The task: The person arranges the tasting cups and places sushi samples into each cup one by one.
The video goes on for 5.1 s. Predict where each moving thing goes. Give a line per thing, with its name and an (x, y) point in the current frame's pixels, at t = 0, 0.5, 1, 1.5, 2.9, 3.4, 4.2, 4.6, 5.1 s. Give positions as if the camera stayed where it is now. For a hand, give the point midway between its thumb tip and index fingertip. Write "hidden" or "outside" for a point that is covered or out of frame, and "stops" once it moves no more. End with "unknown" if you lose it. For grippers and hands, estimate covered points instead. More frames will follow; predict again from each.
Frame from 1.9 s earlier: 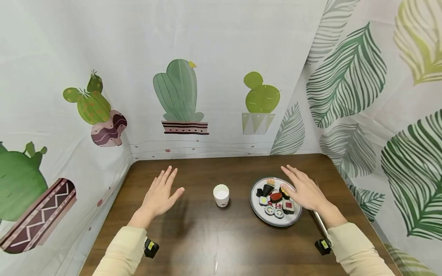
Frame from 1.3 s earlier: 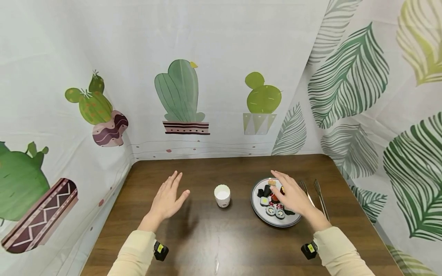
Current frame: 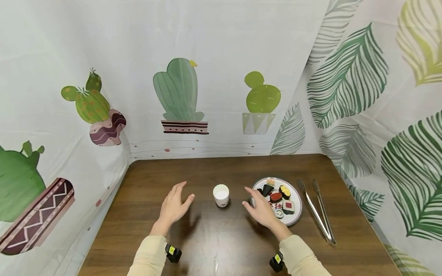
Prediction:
stack of white paper cups: (221, 195) (221, 195) (221, 195) (222, 196) (223, 196) (222, 197) (220, 203) stops
left hand: (191, 189) (192, 190) (196, 190) (200, 192) (210, 191) (213, 189) (216, 196) stops
right hand: (246, 196) (236, 198) (231, 197) (226, 197) (226, 198) (225, 200) (223, 205) stops

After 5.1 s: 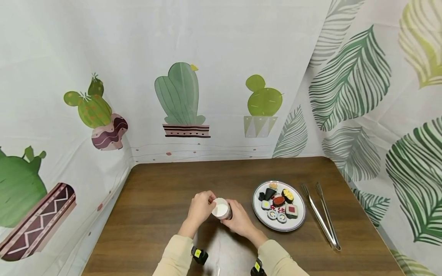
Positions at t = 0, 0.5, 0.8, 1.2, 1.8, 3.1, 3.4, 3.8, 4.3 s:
white paper cup: (220, 208) (219, 206) (215, 203) (205, 199) (191, 196) (172, 197) stops
left hand: (216, 202) (216, 200) (212, 196) (203, 192) (187, 190) (165, 194) (163, 196) stops

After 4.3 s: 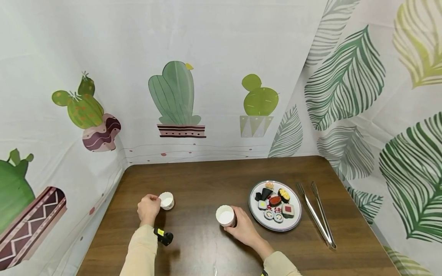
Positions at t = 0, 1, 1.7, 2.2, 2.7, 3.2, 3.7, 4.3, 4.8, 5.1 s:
white paper cup: hidden hidden hidden hidden hidden hidden (223, 216) (222, 215) (219, 212) (213, 208)
left hand: (157, 200) (171, 190) (190, 191) (204, 194) (216, 200) (222, 206) (219, 209) (218, 207) (215, 204) (208, 200)

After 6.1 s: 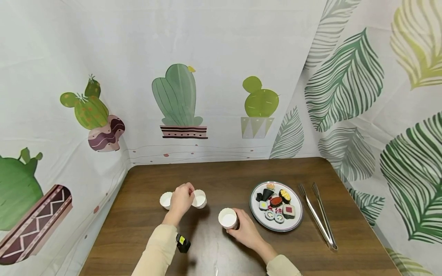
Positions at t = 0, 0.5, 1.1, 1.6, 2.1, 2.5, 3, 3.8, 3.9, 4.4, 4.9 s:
white paper cup: (199, 199) (196, 199) (193, 198) (193, 198) stops
left hand: (193, 194) (190, 194) (187, 195) (185, 195) (184, 194) (183, 195) (182, 191) (199, 187) (203, 188) (220, 196) (230, 206)

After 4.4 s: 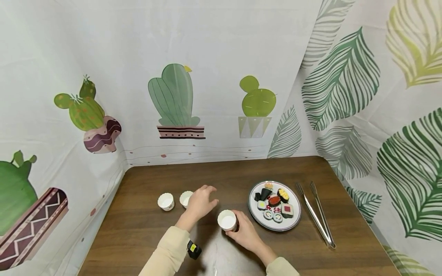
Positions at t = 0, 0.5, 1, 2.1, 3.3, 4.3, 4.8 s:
white paper cup: hidden hidden (226, 220) (225, 218) (222, 207) (211, 199) (211, 199)
left hand: (218, 196) (228, 206) (224, 213) (224, 210) (221, 199) (210, 191) (209, 192)

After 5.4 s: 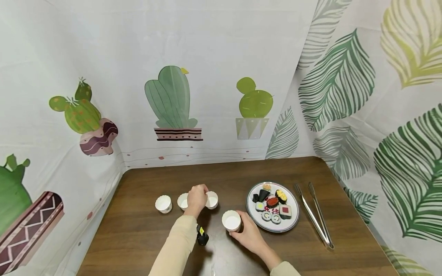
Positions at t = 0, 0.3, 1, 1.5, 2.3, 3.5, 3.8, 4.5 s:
left hand: (207, 194) (206, 195) (204, 195) (204, 195) (205, 193) (220, 188) (229, 195) (234, 214)

